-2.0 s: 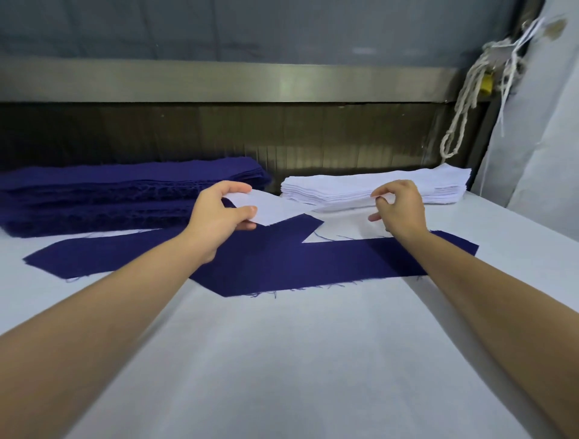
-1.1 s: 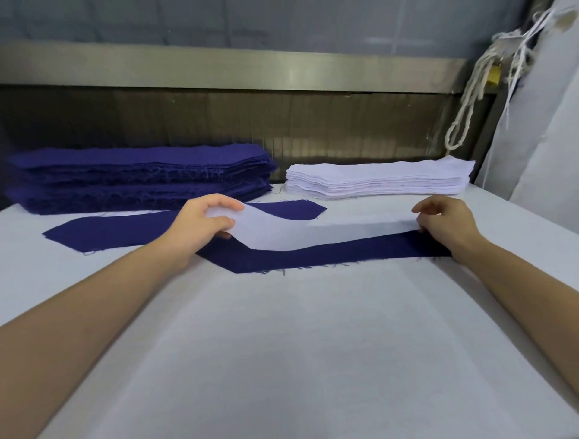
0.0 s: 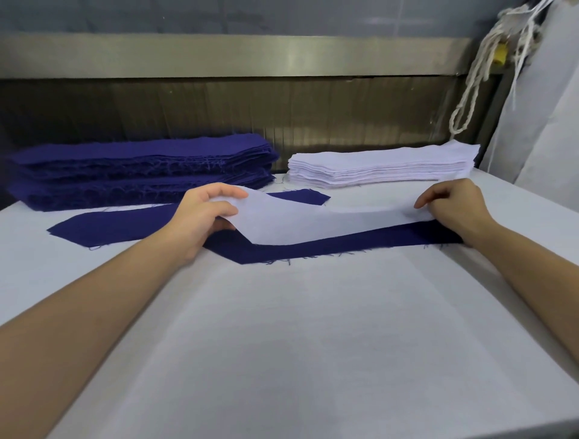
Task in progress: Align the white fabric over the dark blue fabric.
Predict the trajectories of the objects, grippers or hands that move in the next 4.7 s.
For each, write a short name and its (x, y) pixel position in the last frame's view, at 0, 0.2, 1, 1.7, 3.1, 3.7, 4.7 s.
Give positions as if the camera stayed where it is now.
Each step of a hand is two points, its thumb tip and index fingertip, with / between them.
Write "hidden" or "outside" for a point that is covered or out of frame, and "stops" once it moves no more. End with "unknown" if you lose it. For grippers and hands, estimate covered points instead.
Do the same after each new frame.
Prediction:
left hand: (234, 212)/(247, 198) (231, 214)/(245, 202) (230, 223)/(241, 213) (231, 227)/(240, 222) (230, 221)/(241, 220) (234, 231)/(239, 225) (235, 219)/(235, 209)
right hand: (443, 205)/(416, 206) (450, 203)/(428, 210) (439, 212)/(423, 208) (440, 209)/(423, 203) (455, 205)/(432, 208) (458, 203)/(434, 207) (434, 202)/(423, 205)

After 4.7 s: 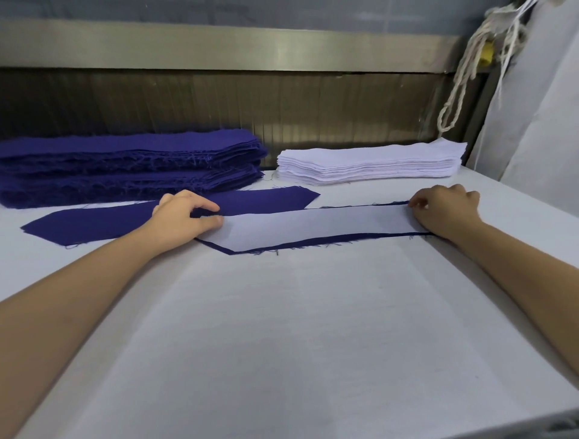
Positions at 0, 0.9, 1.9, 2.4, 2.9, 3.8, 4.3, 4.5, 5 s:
white fabric strip: hidden (376, 149) (352, 167) (301, 179) (315, 218) (318, 214) (322, 222) stops
left hand: (221, 216)/(221, 206) (258, 181)/(265, 176) (269, 162)/(272, 164) (228, 190)/(228, 172) (224, 200)/(228, 188) (218, 202)/(226, 196) (221, 217)/(222, 203) (218, 217)/(221, 200) (217, 218)/(228, 204)
right hand: (423, 199)/(412, 202) (335, 155)/(328, 153) (315, 183)/(302, 164) (375, 171)/(368, 175) (395, 209)/(394, 213) (424, 202)/(408, 197) (424, 207)/(409, 205) (425, 206)/(410, 203) (425, 200)/(416, 199)

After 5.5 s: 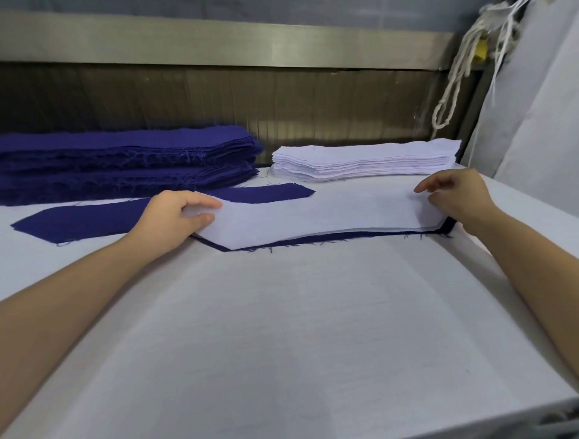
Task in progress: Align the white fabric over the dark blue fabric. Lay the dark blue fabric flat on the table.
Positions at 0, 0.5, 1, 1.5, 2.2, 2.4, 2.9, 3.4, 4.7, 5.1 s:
white fabric strip: (322, 213) (320, 219) (319, 220) (319, 221) (319, 221) (320, 220) (314, 227) stops
dark blue fabric strip: hidden hidden hidden hidden hidden hidden (130, 138) (117, 136) (149, 140) (264, 189)
left hand: (210, 213)/(219, 201) (214, 217)/(223, 203) (209, 214)/(220, 201) (210, 218)/(219, 205) (202, 219)/(213, 208) (199, 217)/(210, 214) (199, 173)/(205, 163) (189, 146)/(190, 139) (139, 144)/(143, 140) (172, 169)/(163, 155)
right hand: (440, 197)/(417, 187) (442, 201)/(414, 199) (437, 199)/(412, 199) (437, 202)/(413, 204) (437, 201)/(415, 207) (434, 195)/(414, 199) (302, 164)/(287, 162) (204, 138)/(197, 133) (314, 154)/(308, 154) (390, 165)/(388, 180)

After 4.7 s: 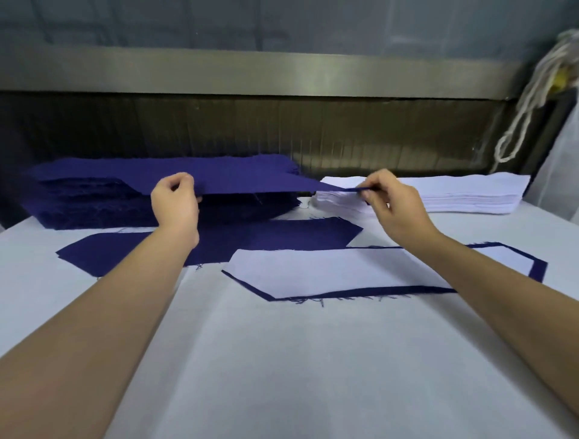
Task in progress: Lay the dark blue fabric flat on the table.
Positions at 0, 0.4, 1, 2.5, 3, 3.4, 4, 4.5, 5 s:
dark blue fabric strip: (199, 176) (318, 234) (355, 250) (361, 243) (373, 257) (376, 270) (370, 269) stops
left hand: (186, 175)/(189, 171) (216, 201)/(208, 187) (222, 218)/(231, 203) (228, 214)/(226, 213) (237, 252)/(235, 251) (242, 264)/(229, 251) (240, 266)/(234, 249) (251, 270)/(235, 250) (253, 267)/(245, 260)
right hand: (369, 191)/(361, 191) (460, 208)/(458, 226) (488, 243)/(474, 217) (505, 237)/(505, 228) (517, 244)/(523, 247) (520, 246)/(529, 253) (523, 248)/(529, 255) (499, 251)/(530, 262) (508, 248)/(518, 247)

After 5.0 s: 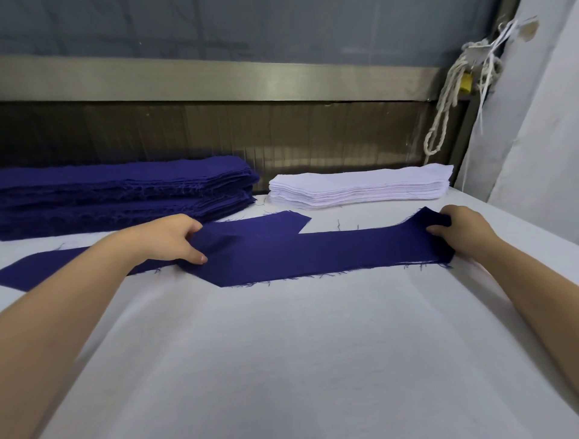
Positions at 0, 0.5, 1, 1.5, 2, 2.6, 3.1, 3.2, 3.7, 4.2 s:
dark blue fabric strip: (315, 253) (302, 240) (192, 240) (169, 241) (164, 243) stops
dark blue fabric strip: hidden hidden hidden hidden hidden (76, 162) (76, 162) (76, 162) (57, 162) (68, 165)
left hand: (207, 260)/(200, 254) (179, 246)/(183, 217) (37, 266)/(35, 241) (5, 257)/(14, 228) (5, 259)/(8, 241) (66, 223)/(55, 186) (140, 176)/(140, 167) (145, 171)/(149, 166) (160, 169)/(162, 165) (169, 172)/(168, 159)
right hand: (431, 226)/(438, 225) (412, 218)/(419, 208) (302, 205)/(304, 196) (287, 206)/(283, 197) (292, 217)/(283, 214) (239, 178)/(231, 167) (212, 169)/(205, 164) (200, 174)/(195, 166) (197, 165)/(194, 168) (195, 163)/(190, 163)

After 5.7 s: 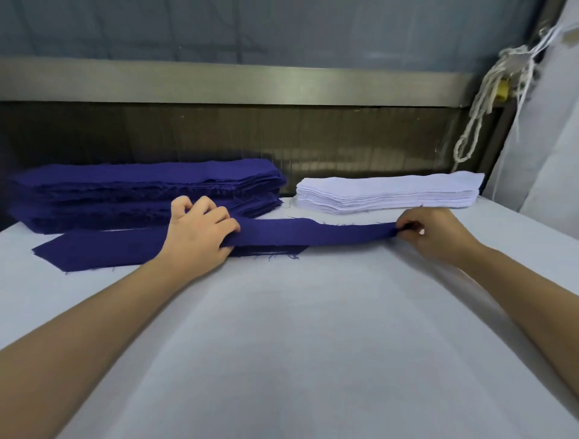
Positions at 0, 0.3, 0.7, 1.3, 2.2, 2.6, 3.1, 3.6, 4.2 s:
dark blue fabric strip: (154, 246) (154, 246) (154, 246) (154, 246) (206, 236) (174, 242) (156, 242) (106, 243) (106, 243)
dark blue fabric strip: (303, 234) (340, 243) (346, 248) (353, 253) (337, 260) (337, 260) (337, 260) (337, 260) (351, 269)
left hand: (226, 239)/(227, 233) (239, 243)/(242, 245) (243, 252)/(252, 259) (245, 245)/(247, 227) (204, 236)/(202, 226) (175, 242)/(177, 230) (158, 240)/(163, 229) (188, 229)/(196, 223) (268, 265)/(285, 250)
right hand: (407, 233)/(400, 231) (433, 225)/(438, 240) (410, 232)/(423, 244) (402, 241)/(410, 227) (392, 236)/(397, 223) (373, 247)/(358, 238) (374, 247)/(359, 240) (376, 248)/(359, 240) (388, 254)/(381, 245)

